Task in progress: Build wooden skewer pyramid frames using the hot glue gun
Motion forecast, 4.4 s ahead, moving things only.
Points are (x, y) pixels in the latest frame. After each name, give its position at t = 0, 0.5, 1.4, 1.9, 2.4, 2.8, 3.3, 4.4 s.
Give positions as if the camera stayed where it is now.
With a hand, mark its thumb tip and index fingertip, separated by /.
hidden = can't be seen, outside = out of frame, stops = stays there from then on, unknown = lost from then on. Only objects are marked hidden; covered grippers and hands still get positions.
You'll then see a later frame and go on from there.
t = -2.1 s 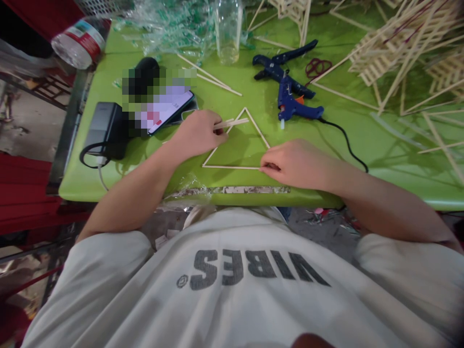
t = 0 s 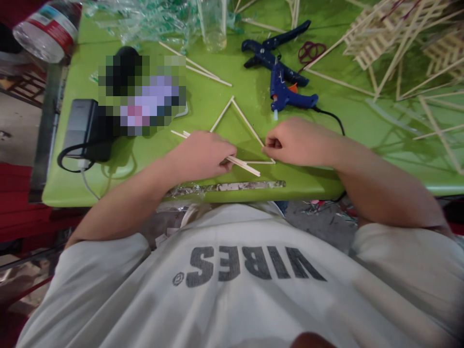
bunch of wooden skewers: (225, 156) (222, 153) (222, 151) (204, 112) stops
left hand: (222, 162)/(222, 165) (221, 158)/(219, 163) (220, 157)/(219, 162) (214, 118)/(205, 131) unknown
right hand: (265, 150)/(278, 157) (264, 146)/(275, 153) (260, 146)/(273, 150) (287, 117)/(291, 115) (257, 125)/(256, 127) (253, 128)/(257, 134) (255, 129)/(256, 136) (251, 127)/(256, 133)

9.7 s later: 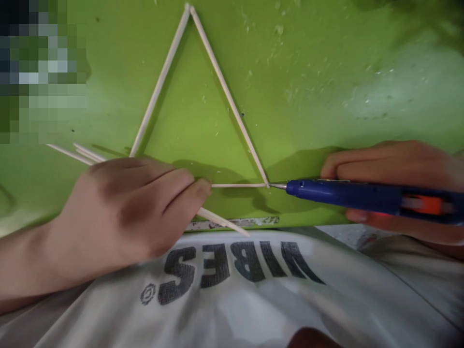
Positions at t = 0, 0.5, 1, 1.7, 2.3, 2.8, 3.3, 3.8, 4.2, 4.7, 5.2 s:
blue hot glue gun: (377, 198) (379, 198) (377, 199) (436, 166) hidden hidden hidden hidden hidden hidden hidden
bunch of wooden skewers: (149, 187) (149, 186) (148, 185) (156, 185) (115, 97) (119, 93) (124, 92) stops
left hand: (200, 199)/(195, 200) (197, 197)/(196, 198) (200, 195)/(197, 197) (200, 192)/(194, 197) (142, 105)/(141, 117) (158, 97)/(146, 115) (151, 96)/(145, 114) (151, 98)/(145, 113) (150, 97)/(148, 112) stops
right hand: (345, 213)/(352, 211) (344, 211)/(351, 214) (345, 212)/(353, 214) (388, 201)/(363, 195) unknown

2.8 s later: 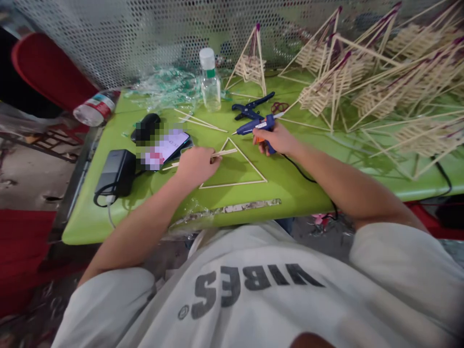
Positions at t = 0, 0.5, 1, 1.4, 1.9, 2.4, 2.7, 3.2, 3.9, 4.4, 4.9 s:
blue hot glue gun: (260, 127) (255, 128) (254, 130) (254, 130) (255, 129) (256, 130) (257, 130) (257, 130) (283, 111) (294, 127) (283, 137)
bunch of wooden skewers: (204, 159) (206, 158) (206, 157) (206, 158) (206, 158) (206, 158) (206, 158) (206, 158) (207, 141) (192, 129) (190, 128)
left hand: (217, 158)/(210, 166) (215, 158)/(210, 165) (214, 159)/(209, 165) (214, 159)/(210, 165) (214, 159)/(210, 165) (213, 159)/(210, 165) (213, 159)/(210, 164) (213, 159)/(210, 164) (215, 140)/(211, 146) (196, 127)/(199, 133) (198, 119)/(198, 130)
right hand: (246, 130)/(257, 137) (242, 134)/(254, 140) (240, 135)/(254, 141) (240, 136)/(255, 142) (241, 136)/(255, 143) (242, 135)/(257, 144) (243, 135)/(258, 146) (242, 137)/(257, 145) (281, 100)/(279, 113) (287, 114)/(294, 127) (286, 131)/(294, 135)

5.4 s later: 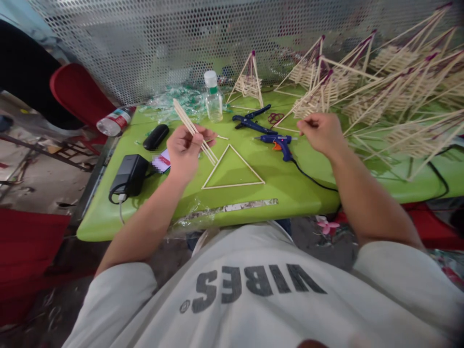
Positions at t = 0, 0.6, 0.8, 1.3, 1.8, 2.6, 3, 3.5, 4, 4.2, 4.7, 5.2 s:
bunch of wooden skewers: (196, 133) (220, 142) (218, 137) (230, 140) (237, 129) (230, 139) (228, 140) (228, 139) (228, 142) (228, 140) (230, 136) (229, 136)
single wooden skewer: hidden hidden hidden (216, 142) (204, 143) (209, 145) (215, 146) stops
left hand: (204, 132)/(202, 132) (230, 153)/(228, 147) (230, 148)/(228, 140) (229, 141)/(228, 137) (212, 137)/(203, 112) (217, 151)/(209, 114) (221, 151)/(216, 115) (223, 150)/(220, 118) (225, 153)/(222, 122) (226, 153)/(222, 123) (217, 144)/(223, 121) (219, 145)/(227, 124)
right hand: (295, 125)/(298, 133) (221, 166)/(229, 164) (216, 157)/(229, 159) (222, 152)/(237, 156) (227, 144)/(238, 145) (227, 150)/(233, 150) (227, 152)/(231, 152) (225, 156)/(231, 153) (228, 153)/(229, 152) (228, 152)/(230, 151) (224, 149)/(229, 147) (226, 145)/(228, 145)

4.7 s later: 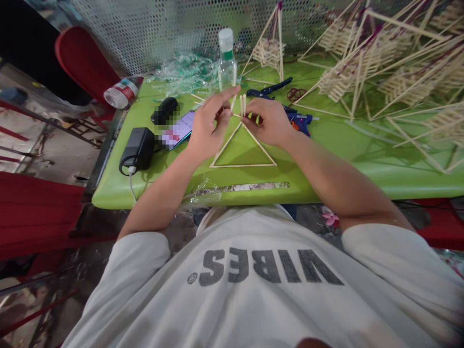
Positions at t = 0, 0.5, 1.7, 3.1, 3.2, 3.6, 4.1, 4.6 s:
bunch of wooden skewers: (243, 110) (242, 110) (246, 106) (252, 127) (253, 126) (256, 128) stops
single wooden skewer: (227, 120) (227, 123) (226, 127) stops
left hand: (230, 114)/(238, 89) (232, 116)/(242, 94) (234, 121)/(242, 98) (235, 120)/(240, 95) (234, 120)/(239, 95) (235, 121)/(236, 93) (236, 122)/(236, 93) (236, 123)/(240, 95)
right hand: (236, 125)/(241, 123) (238, 121)/(240, 121) (243, 115)/(242, 117) (253, 140)/(260, 138) (253, 141)/(260, 138) (258, 144)/(262, 141) (261, 149)/(265, 146) (261, 151)/(265, 147)

